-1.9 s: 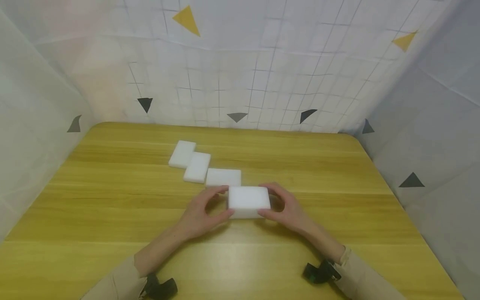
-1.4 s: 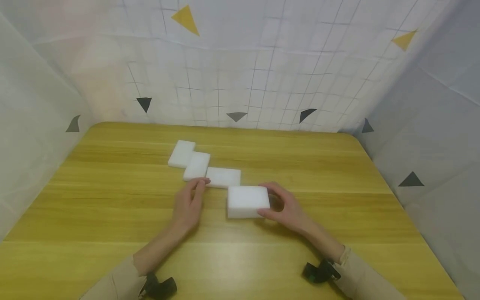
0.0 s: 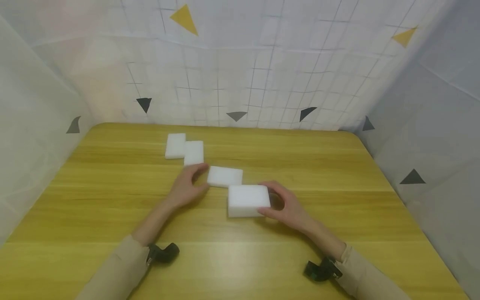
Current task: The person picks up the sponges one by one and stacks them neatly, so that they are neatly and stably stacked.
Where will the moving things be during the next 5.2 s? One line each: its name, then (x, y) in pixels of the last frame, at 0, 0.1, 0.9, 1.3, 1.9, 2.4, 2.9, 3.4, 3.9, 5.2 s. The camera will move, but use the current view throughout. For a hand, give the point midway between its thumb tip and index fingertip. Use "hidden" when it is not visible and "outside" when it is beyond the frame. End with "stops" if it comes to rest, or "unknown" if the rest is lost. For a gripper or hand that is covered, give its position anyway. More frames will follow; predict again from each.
white rectangular sponge: (225, 177) (225, 177) (226, 177) (228, 177) (228, 176) (227, 173) (227, 173) (230, 173) (235, 177) (248, 192)
left hand: (212, 175) (214, 175) (218, 176) (219, 178) (220, 177) (218, 174) (217, 174) (219, 176) (225, 181) (235, 194)

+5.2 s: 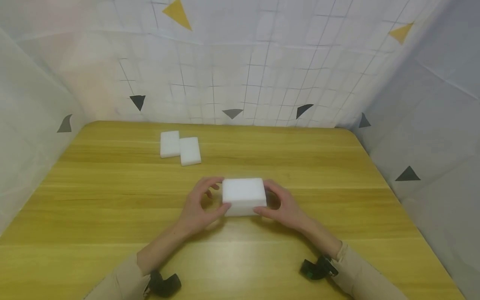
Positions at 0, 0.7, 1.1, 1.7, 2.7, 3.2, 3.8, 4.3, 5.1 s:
left hand: (231, 194) (233, 195) (234, 194) (234, 194) (233, 195) (234, 195) (219, 180) (200, 171) (195, 161)

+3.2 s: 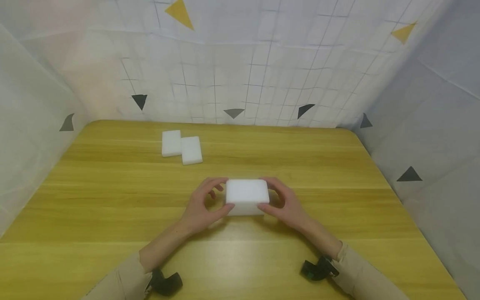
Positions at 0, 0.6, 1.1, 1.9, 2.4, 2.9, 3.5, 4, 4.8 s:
white rectangular sponge: (192, 150) (192, 150) (192, 150) (192, 150) (191, 149) (194, 150) (202, 157) (205, 178) (206, 179)
left hand: (235, 194) (220, 179) (201, 170) (197, 161) (197, 158) (198, 158) (201, 167) (199, 187) (198, 188)

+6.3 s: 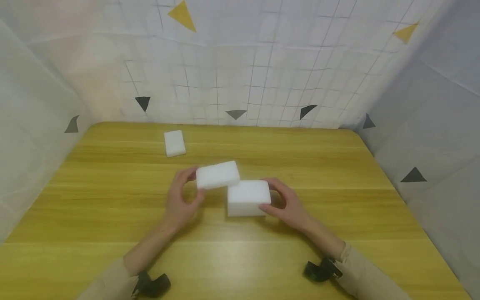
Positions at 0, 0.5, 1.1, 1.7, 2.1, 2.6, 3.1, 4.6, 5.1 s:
white rectangular sponge: (217, 175) (226, 180) (230, 182) (237, 185) (244, 187) (247, 188) stops
left hand: (206, 179) (213, 182) (216, 184) (224, 187) (230, 188) (234, 188) stops

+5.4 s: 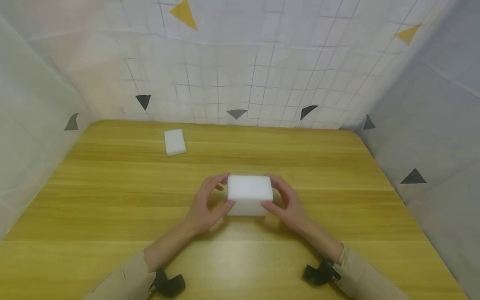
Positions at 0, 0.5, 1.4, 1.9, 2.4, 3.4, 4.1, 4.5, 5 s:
white rectangular sponge: (175, 142) (175, 142) (175, 142) (175, 142) (175, 141) (197, 147) (222, 159) (236, 169) (240, 172)
left hand: (236, 188) (224, 177) (180, 154) (181, 151) (180, 151) (196, 155) (217, 167) (229, 175) (229, 177)

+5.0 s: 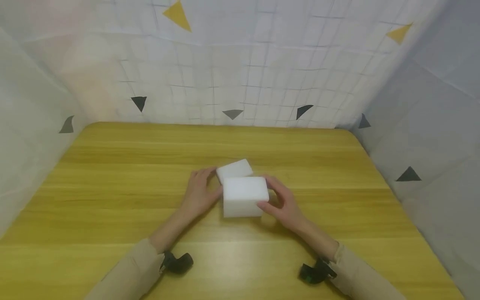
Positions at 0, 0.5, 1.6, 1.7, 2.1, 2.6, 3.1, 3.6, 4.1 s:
white rectangular sponge: (235, 171) (233, 166) (235, 163) (235, 164) (240, 171) (245, 178) (244, 182) (246, 184) hidden

